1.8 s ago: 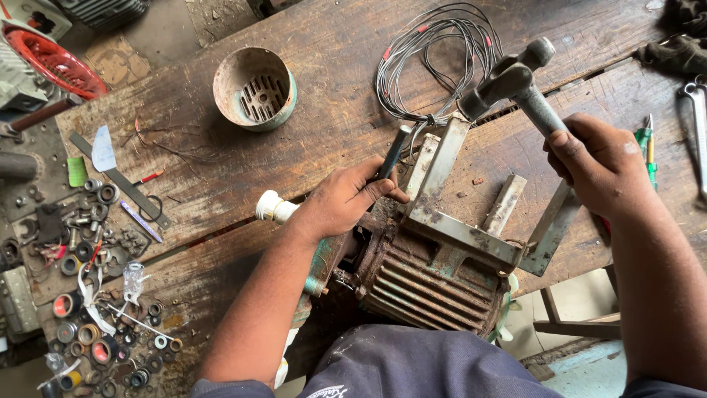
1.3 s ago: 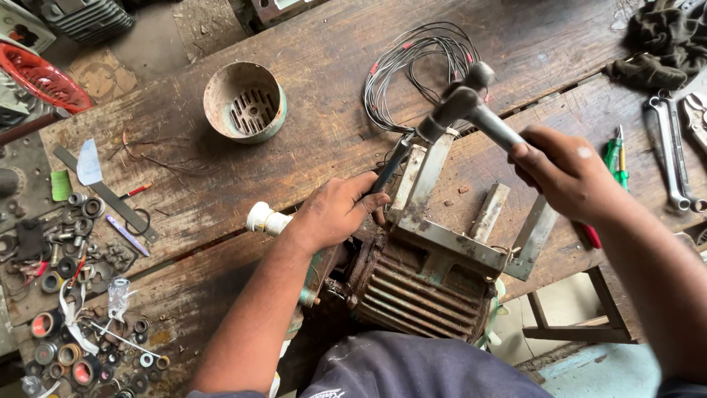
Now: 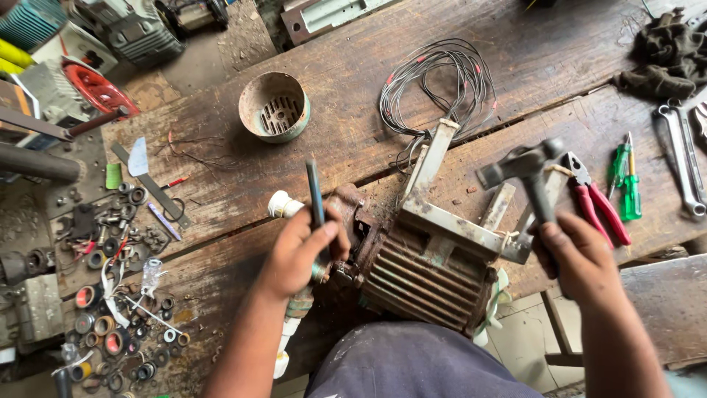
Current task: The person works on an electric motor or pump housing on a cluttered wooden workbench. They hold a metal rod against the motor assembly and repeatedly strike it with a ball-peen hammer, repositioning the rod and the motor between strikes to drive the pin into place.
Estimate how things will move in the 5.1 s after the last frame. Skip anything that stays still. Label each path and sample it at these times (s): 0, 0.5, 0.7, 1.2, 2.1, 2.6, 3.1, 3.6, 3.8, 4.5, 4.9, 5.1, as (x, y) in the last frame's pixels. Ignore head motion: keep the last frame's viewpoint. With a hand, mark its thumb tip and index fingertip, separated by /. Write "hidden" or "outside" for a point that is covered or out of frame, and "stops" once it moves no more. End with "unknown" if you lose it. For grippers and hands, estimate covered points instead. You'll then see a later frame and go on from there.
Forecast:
ball-peen hammer: (539, 201) (473, 233) (431, 273) (455, 311) (501, 268) (526, 244) (614, 218) (556, 204) (481, 194) (417, 143) (408, 155) (404, 156)
dark metal rod: (317, 205) (356, 285) (402, 336) (409, 360) hidden hidden (556, 274) (459, 235) (389, 214) (330, 119) (339, 121) (341, 122)
left hand: (331, 226)/(339, 220) (366, 306)/(367, 307) (412, 353)/(413, 341) outside/(329, 390) (429, 359)/(386, 327) (539, 260)/(529, 245) (549, 267)/(548, 258) (462, 258)/(470, 252) (388, 232)/(403, 228) (339, 125)/(342, 124) (345, 136)/(350, 129) (345, 141)/(350, 130)
right hand: (550, 227)/(537, 232) (467, 284)/(461, 261) (426, 326)/(416, 297) (439, 353)/(449, 343) unknown

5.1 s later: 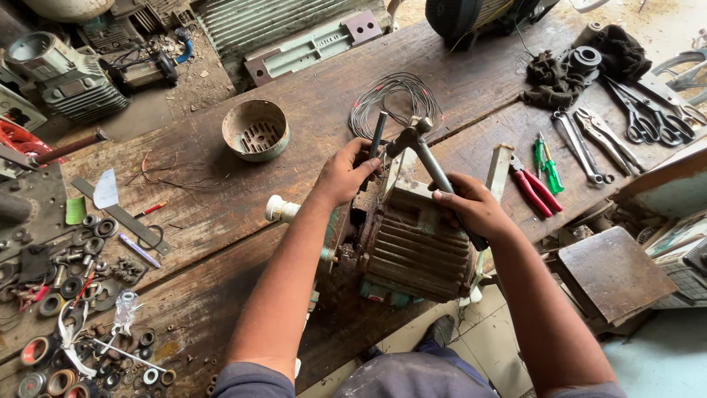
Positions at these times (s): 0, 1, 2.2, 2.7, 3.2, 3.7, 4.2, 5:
ball-peen hammer: (433, 167) (427, 173) (428, 171) (431, 170) (412, 92) (394, 97) (396, 95) (463, 99)
dark metal rod: (376, 140) (373, 141) (381, 148) (382, 145) (380, 146) (383, 153) (385, 152) (389, 145)
left hand: (382, 156)/(383, 148) (381, 157)/(382, 149) (384, 166)/(382, 156) (382, 166)/(379, 162) (382, 167)/(378, 162) (392, 162)/(388, 161) (390, 163)/(393, 159) (389, 162)/(385, 169)
right hand: (434, 195)/(430, 188) (429, 194)/(425, 191) (430, 195)/(425, 186) (434, 192)/(429, 188) (401, 125)/(404, 109) (387, 130)/(392, 113) (390, 129)/(393, 113) (472, 112)/(469, 122)

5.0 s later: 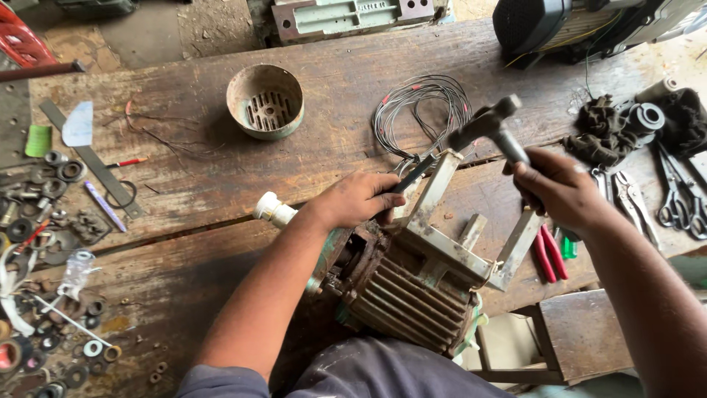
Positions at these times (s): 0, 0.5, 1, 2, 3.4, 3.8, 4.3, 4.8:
ball-peen hammer: (511, 148) (502, 136) (623, 66) (518, 152) (546, 151) (528, 164) (499, 155) (544, 149)
right hand: (517, 167)/(508, 176) (506, 154)/(501, 167) (614, 89)/(587, 112) (527, 158)/(515, 180) (560, 163)/(536, 180) (539, 173)/(521, 188) (513, 162)/(514, 177) (551, 161)/(543, 180)

